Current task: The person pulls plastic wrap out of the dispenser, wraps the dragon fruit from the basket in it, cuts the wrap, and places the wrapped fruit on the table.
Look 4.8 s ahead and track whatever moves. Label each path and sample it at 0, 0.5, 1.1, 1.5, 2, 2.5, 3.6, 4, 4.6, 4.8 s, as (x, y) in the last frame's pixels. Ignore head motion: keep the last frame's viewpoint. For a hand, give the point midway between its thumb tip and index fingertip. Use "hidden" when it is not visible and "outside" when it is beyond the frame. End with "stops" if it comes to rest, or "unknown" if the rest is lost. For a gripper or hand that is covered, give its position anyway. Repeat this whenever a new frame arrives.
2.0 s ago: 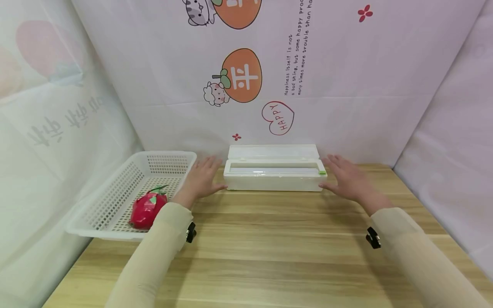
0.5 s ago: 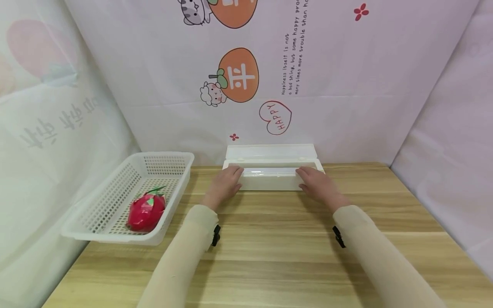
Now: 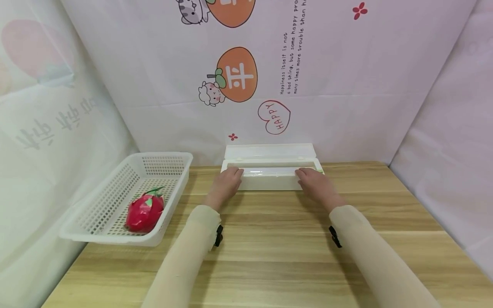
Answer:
right hand: (303, 177) (303, 177) (305, 175) (306, 175) (306, 175) (308, 175) (310, 176) stops

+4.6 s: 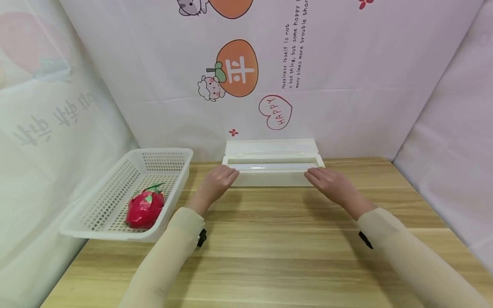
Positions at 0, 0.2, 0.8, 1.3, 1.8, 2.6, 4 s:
clear plastic wrap sheet: (272, 169) (272, 169) (273, 171) (273, 171) (273, 173) (273, 176) (274, 180)
left hand: (240, 172) (239, 173) (239, 176) (238, 177) (237, 179) (235, 185) (231, 193)
right hand: (315, 174) (315, 174) (318, 177) (320, 179) (322, 180) (327, 185) (337, 192)

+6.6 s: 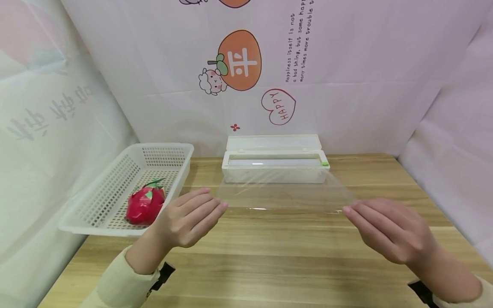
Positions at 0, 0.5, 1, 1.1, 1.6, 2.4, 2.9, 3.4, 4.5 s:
clear plastic wrap sheet: (280, 187) (281, 191) (280, 195) (279, 197) (279, 207) (279, 214) (279, 217) (278, 218) (278, 221)
left hand: (228, 207) (232, 214) (232, 221) (231, 224) (231, 242) (239, 264) (239, 268) stops

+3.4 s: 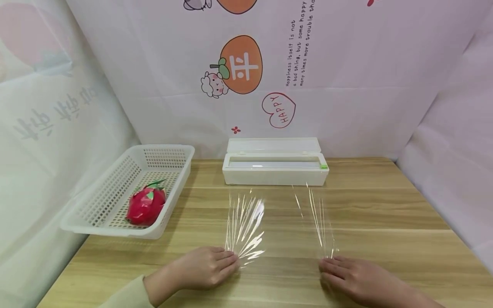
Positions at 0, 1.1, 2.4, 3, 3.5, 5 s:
left hand: (240, 268) (237, 271) (238, 280) (237, 279) (237, 277) (233, 265)
right hand: (333, 279) (330, 282) (327, 281) (327, 243) (319, 229) (322, 233)

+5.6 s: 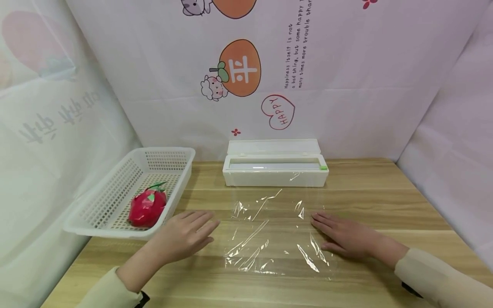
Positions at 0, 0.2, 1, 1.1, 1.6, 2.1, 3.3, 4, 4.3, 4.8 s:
red dragon fruit with green leaves: (148, 208) (148, 208) (148, 208) (148, 208) (148, 208) (148, 209) (148, 209) (146, 200) (146, 193) (143, 188)
left hand: (221, 229) (211, 215) (170, 188) (167, 189) (165, 193) (164, 196) (166, 198) (163, 196) (162, 193) (160, 190)

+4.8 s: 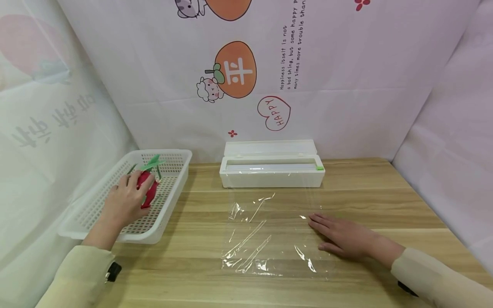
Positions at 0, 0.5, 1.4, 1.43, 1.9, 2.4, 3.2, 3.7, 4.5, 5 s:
red dragon fruit with green leaves: (139, 191) (140, 188) (151, 177) (152, 177) (173, 177) (197, 182) (232, 195) (247, 205) (257, 215) (261, 218)
left hand: (157, 192) (157, 189) (167, 180) (168, 180) (189, 182) (213, 187) (245, 204) (260, 215) (268, 225) (275, 225)

